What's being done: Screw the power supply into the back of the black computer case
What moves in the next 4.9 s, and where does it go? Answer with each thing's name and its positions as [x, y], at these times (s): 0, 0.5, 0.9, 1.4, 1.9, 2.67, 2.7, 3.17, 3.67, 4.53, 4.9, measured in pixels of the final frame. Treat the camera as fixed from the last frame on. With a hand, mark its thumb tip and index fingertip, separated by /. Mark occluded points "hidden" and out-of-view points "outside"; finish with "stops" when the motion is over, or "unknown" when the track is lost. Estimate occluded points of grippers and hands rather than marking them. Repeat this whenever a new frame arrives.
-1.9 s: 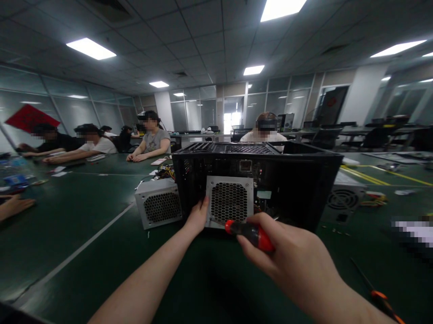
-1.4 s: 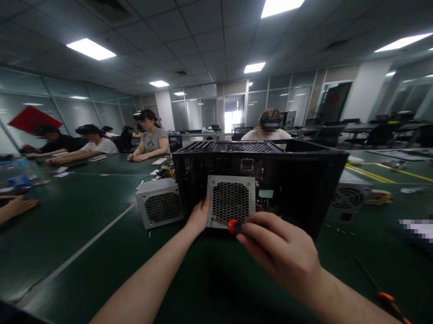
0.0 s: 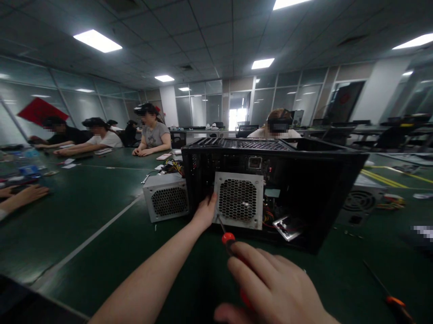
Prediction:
red and black screwdriver: [231, 248] [226, 253] [243, 262] [234, 254] [233, 246] [251, 252] [252, 253] [233, 248] [237, 250] [246, 236] [241, 249]
right hand: [224, 298]/[230, 266] [236, 282]/[217, 265] [247, 263]/[238, 250] [244, 278]/[233, 274] [253, 277]/[226, 257] [249, 253]/[247, 241] [248, 253]/[248, 237] [264, 294]/[230, 261] [260, 281]/[232, 256] [247, 255]/[242, 243] [258, 274]/[233, 261]

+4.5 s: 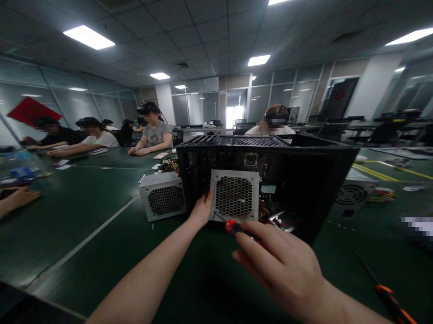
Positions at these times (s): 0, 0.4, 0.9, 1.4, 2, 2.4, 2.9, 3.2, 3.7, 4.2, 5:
red and black screwdriver: [240, 231] [235, 244] [229, 242] [240, 237] [229, 240] [229, 240] [248, 224] [239, 241] [234, 234] [252, 229] [237, 240]
right hand: [240, 249]/[236, 238] [252, 268]/[227, 256] [258, 266]/[228, 261] [243, 251]/[236, 230] [256, 278]/[224, 256] [249, 274]/[227, 258] [250, 230]/[246, 217] [241, 271]/[224, 248] [249, 261]/[232, 251] [271, 249]/[244, 208] [250, 258]/[239, 242]

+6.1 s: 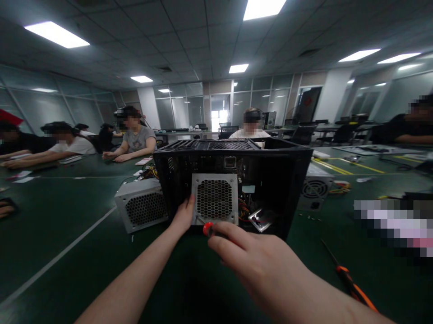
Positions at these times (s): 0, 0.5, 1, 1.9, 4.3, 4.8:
red and black screwdriver: [215, 232] [227, 224] [220, 235] [217, 234] [329, 276] [333, 272]
orange and black screwdriver: [344, 273] [344, 273] [344, 273] [344, 273] [344, 273] [328, 271]
right hand: [239, 254]/[210, 243] [226, 227]/[234, 222] [237, 252]/[207, 228] [231, 245]/[214, 236] [352, 275]/[345, 269] unknown

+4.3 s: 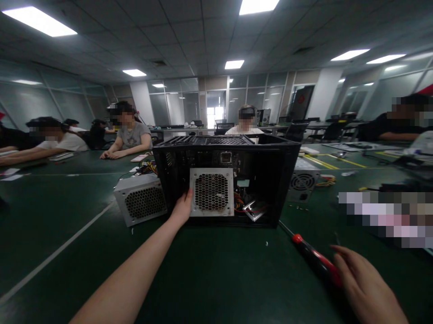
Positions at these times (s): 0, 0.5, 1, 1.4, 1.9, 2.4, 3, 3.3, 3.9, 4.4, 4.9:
orange and black screwdriver: [337, 241] [319, 237] [289, 231] [261, 221] [251, 225] [236, 241] [244, 235] [240, 235] [231, 227] [223, 234] [222, 245]

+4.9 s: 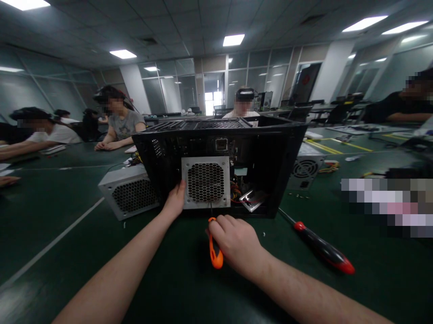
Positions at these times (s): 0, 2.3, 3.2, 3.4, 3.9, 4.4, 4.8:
orange and black screwdriver: [214, 239] [210, 212] [195, 227] [197, 223] [202, 221] stops
left hand: [182, 179]/[188, 183] [183, 179]/[189, 185] [181, 181]/[187, 188] [182, 180]/[188, 187] [181, 180]/[188, 188] [179, 182]/[177, 179] [197, 181]/[197, 203]
right hand: [212, 228]/[212, 230] [206, 208]/[206, 205] [196, 214]/[196, 214] [199, 211]/[198, 214] [196, 211]/[201, 212] [198, 210]/[202, 212] [200, 210]/[201, 211]

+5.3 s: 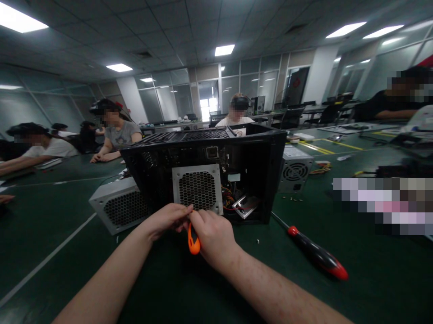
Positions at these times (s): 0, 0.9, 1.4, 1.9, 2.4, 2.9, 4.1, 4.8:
small silver screw: [258, 240] [258, 240] [249, 233] [239, 225] [227, 207] hidden [216, 208] [216, 207]
left hand: [195, 205]/[188, 222] [198, 205]/[195, 217] [198, 206]/[195, 217] [198, 206]/[196, 216] [198, 205]/[197, 216] [198, 205]/[196, 216] [199, 205]/[197, 216] [203, 212]/[199, 224]
right hand: [191, 222]/[191, 222] [234, 269]/[218, 233] [254, 242]/[257, 239] [235, 221]/[236, 221] [226, 204]/[225, 201] unknown

